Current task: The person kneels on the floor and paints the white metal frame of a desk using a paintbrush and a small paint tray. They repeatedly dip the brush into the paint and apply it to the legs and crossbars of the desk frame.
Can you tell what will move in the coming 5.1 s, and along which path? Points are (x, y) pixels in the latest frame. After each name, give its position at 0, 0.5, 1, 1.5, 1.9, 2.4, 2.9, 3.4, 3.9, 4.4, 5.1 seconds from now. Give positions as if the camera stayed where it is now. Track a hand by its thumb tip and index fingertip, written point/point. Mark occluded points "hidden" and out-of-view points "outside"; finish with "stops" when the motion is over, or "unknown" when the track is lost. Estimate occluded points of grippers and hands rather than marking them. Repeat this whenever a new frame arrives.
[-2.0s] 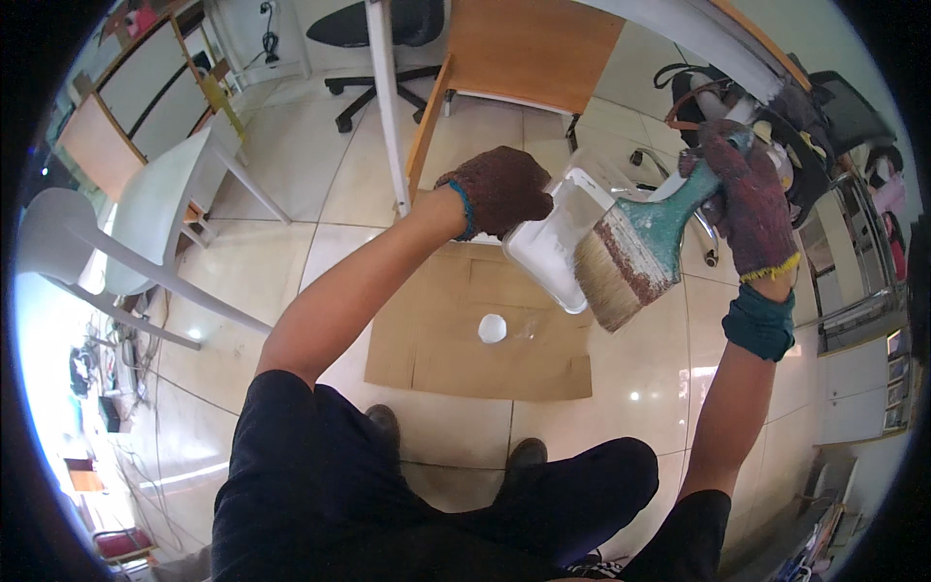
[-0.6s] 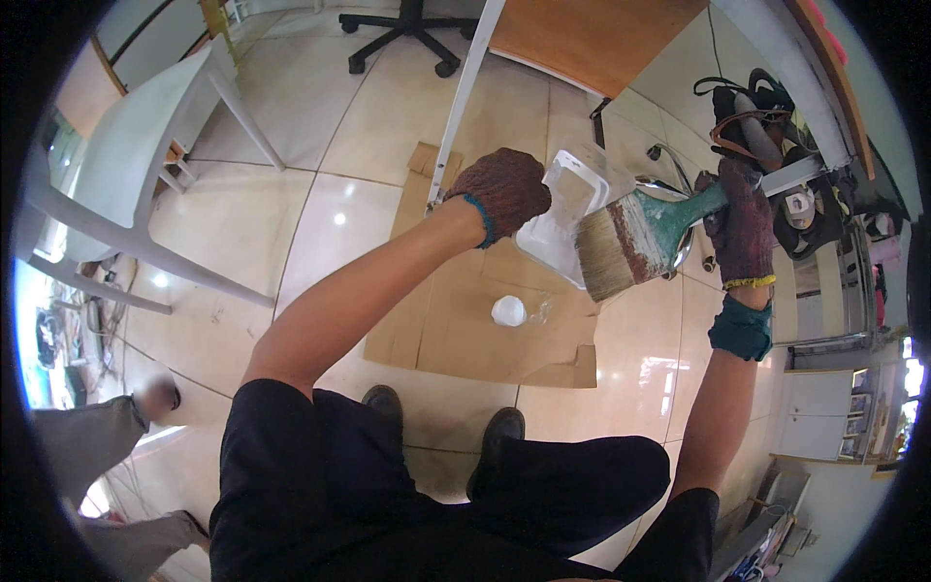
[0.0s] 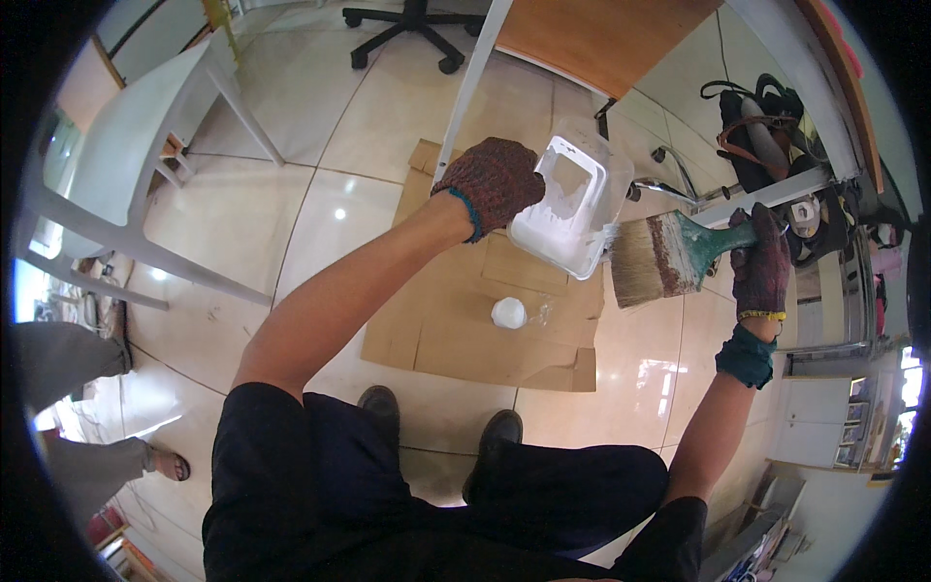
green-handled paintbrush: (681, 250) (676, 251) (625, 272) (671, 245) (673, 216) (686, 181) (706, 100) outside (718, 1) outside outside
clear plastic paint tray: (570, 204) (570, 214) (569, 205) (573, 204) (563, 190) (530, 171) (486, 68) (466, 10) (486, 10) outside (478, 10)
left hand: (534, 182)/(517, 185) (542, 191)/(516, 193) (539, 201)/(531, 201) (542, 181)/(533, 183) (535, 171)/(514, 176) (500, 133)/(475, 138) (445, 14)/(445, 32) outside outside/(414, 4) outside outside
right hand: (756, 222)/(755, 208) (774, 202)/(762, 192) (675, 268)/(676, 245) (752, 260)/(763, 230) (780, 216)/(780, 199) (809, 198)/(810, 192) (884, 164)/(869, 176) unknown

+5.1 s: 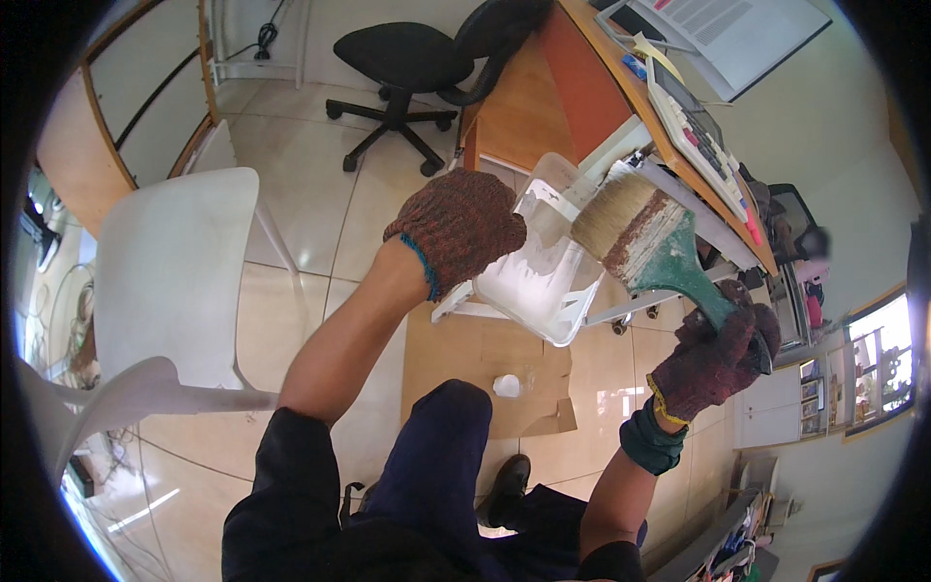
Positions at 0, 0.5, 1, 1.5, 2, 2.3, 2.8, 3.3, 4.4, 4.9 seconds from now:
green-handled paintbrush: (665, 253) (675, 270) (664, 264) (657, 251) (647, 240) (659, 236) (664, 232) (649, 237) (647, 227) (644, 215)
clear plastic paint tray: (541, 253) (520, 255) (516, 275) (513, 264) (522, 268) (524, 267) (522, 261) (522, 264) (516, 266) (512, 266)
left hand: (520, 225)/(493, 217) (497, 229)/(474, 218) (485, 238)/(468, 240) (484, 229)/(475, 223) (499, 236)/(495, 215) (500, 234)/(496, 213) (499, 230)/(495, 212) (499, 225)/(495, 215) (490, 230)/(475, 225) (487, 228)/(479, 216)
right hand: (748, 309)/(751, 308) (754, 314)/(756, 298) (739, 304)/(738, 293) (751, 289)/(764, 286) (730, 282)/(740, 276) (741, 283)/(749, 278) (736, 302)/(776, 287) (708, 300)/(755, 288) (701, 257)/(721, 262) (704, 242)/(729, 223)

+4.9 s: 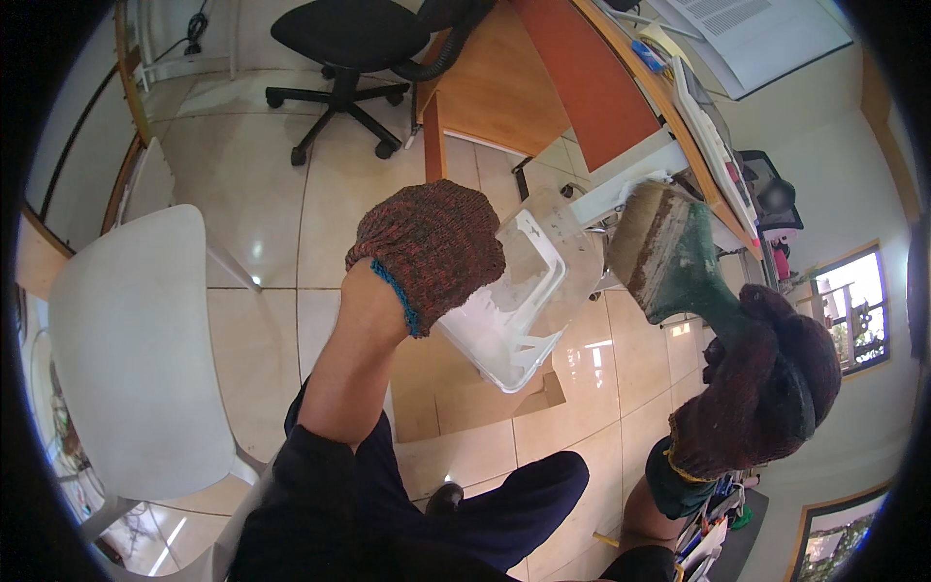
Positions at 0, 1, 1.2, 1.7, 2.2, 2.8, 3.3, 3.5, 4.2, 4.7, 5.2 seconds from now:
green-handled paintbrush: (685, 272) (688, 257) (671, 247) (684, 260) (700, 268) (679, 298) (678, 284) (688, 294) (682, 296) (681, 301) (683, 287)
left hand: (487, 255)/(472, 235) (488, 254)/(469, 243) (486, 254)/(467, 242) (497, 265)/(478, 236) (493, 262)/(476, 233) (492, 263)/(474, 237) (486, 268)/(470, 250) (492, 254)/(467, 252) (503, 271)/(472, 244) (500, 272)/(467, 242) (491, 270)/(462, 241)
right hand: (746, 316)/(769, 294) (735, 299)/(803, 262) (716, 284)/(781, 248) (727, 308)/(790, 269) (731, 325)/(765, 296) (716, 360)/(734, 340) (712, 356)/(733, 338) (715, 368)/(744, 352) (701, 344)/(732, 331) (704, 346)/(733, 331) (716, 335)/(734, 319)

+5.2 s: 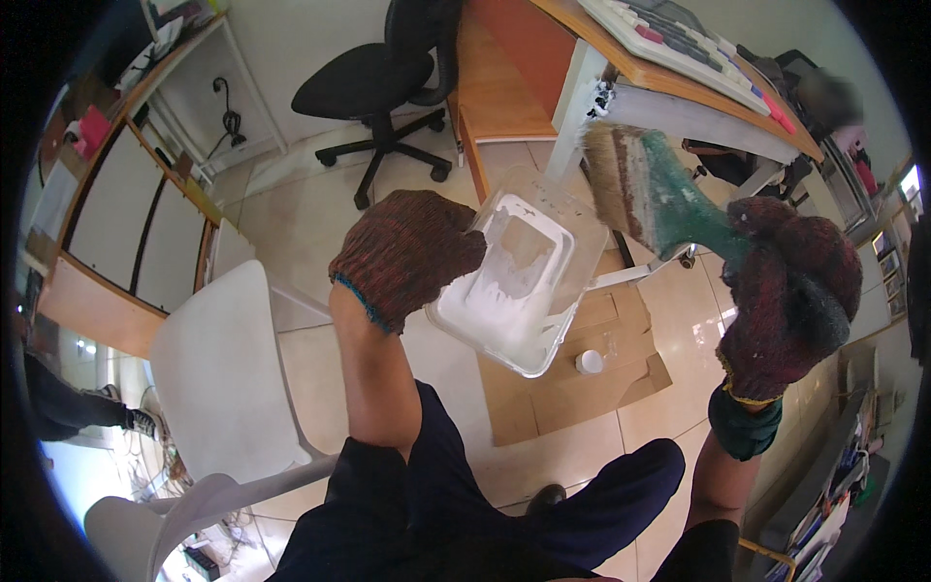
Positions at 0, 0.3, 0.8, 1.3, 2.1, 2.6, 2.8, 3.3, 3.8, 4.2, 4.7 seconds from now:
green-handled paintbrush: (669, 201) (654, 202) (676, 206) (664, 207) (668, 216) (672, 219) (667, 197) (685, 175) (657, 156) (683, 188) (677, 194)
clear plastic paint tray: (518, 275) (512, 276) (515, 284) (514, 287) (513, 285) (512, 288) (515, 290) (513, 286) (517, 288) (439, 265) (528, 279)
left hand: (478, 249)/(456, 231) (476, 250)/(452, 236) (475, 250)/(453, 235) (472, 253)/(453, 243) (475, 258)/(460, 235) (463, 254)/(451, 255) (465, 256)/(451, 256) (471, 250)/(454, 254) (480, 260)/(474, 254) (446, 225)/(437, 222) (488, 247)/(474, 238)
right hand: (738, 251)/(756, 222) (730, 251)/(756, 212) (751, 259)/(796, 205) (745, 266)/(752, 234) (714, 306)/(740, 267) (722, 314)/(743, 259) (727, 283)/(744, 232) (734, 277)/(763, 233) (684, 379)/(687, 343) (613, 351)/(630, 320) (633, 384)/(631, 369)

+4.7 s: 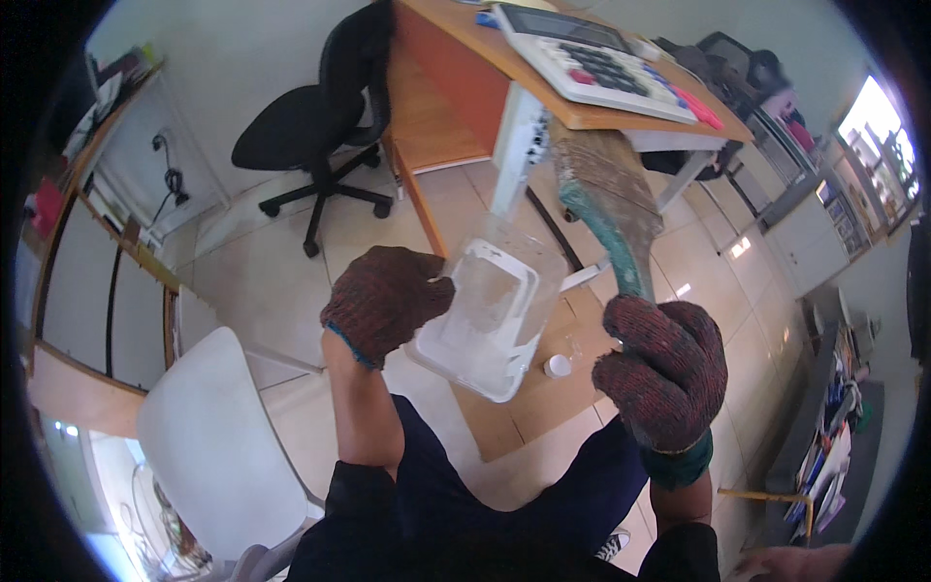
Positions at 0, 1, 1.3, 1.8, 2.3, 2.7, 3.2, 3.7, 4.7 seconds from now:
green-handled paintbrush: (614, 215) (612, 212) (595, 221) (612, 223) (590, 225) (570, 229) (567, 236) (573, 229) (613, 260)
right hand: (603, 388)/(598, 378) (587, 388)/(589, 374) (576, 374)/(575, 363) (593, 391)/(599, 381) (590, 399)/(591, 388) (576, 406)/(566, 391) (563, 410)/(542, 389) (535, 396)/(526, 360) (663, 353)/(678, 344)

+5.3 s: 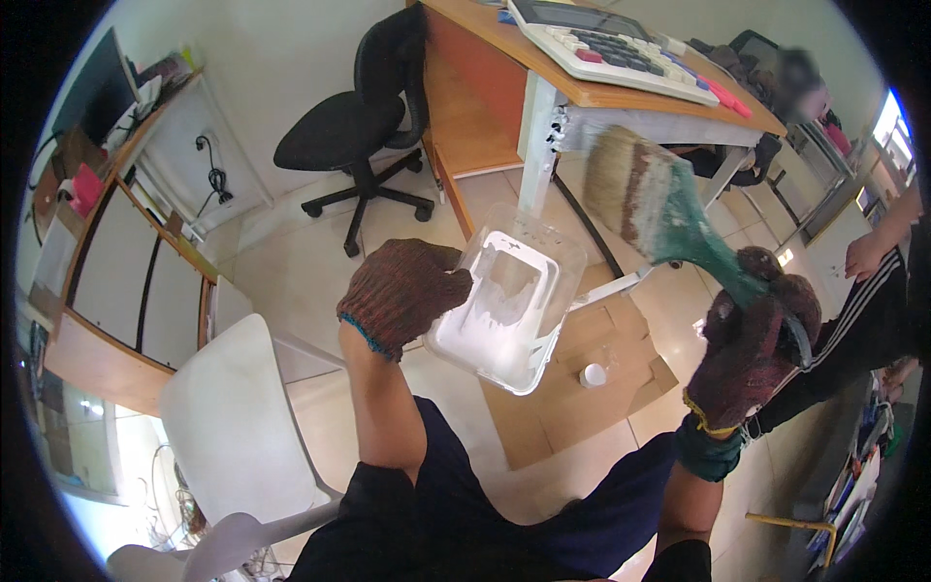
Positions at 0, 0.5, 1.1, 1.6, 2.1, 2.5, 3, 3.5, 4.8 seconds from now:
green-handled paintbrush: (676, 221) (696, 212) (697, 199) (698, 191) (699, 188) (708, 193) (731, 215) (717, 186) (767, 256)
clear plastic paint tray: (505, 301) (514, 302) (515, 302) (517, 301) (516, 301) (517, 302) (522, 309) (526, 310) (538, 316)
left hand: (469, 281)/(449, 267) (470, 283)/(452, 267) (473, 286)/(454, 271) (476, 283)/(460, 269) (477, 284)/(459, 268) (475, 283)/(461, 268) (486, 286)/(475, 275) (490, 287)/(481, 275) (504, 288)/(493, 276)
right hand: (767, 295)/(785, 276) (783, 274)/(790, 250) (786, 254)/(786, 235) (786, 247)/(793, 230) (788, 248)/(787, 231) (786, 249)/(789, 237) (794, 274)/(796, 266) (799, 232)/(791, 222) (831, 289)/(822, 279)

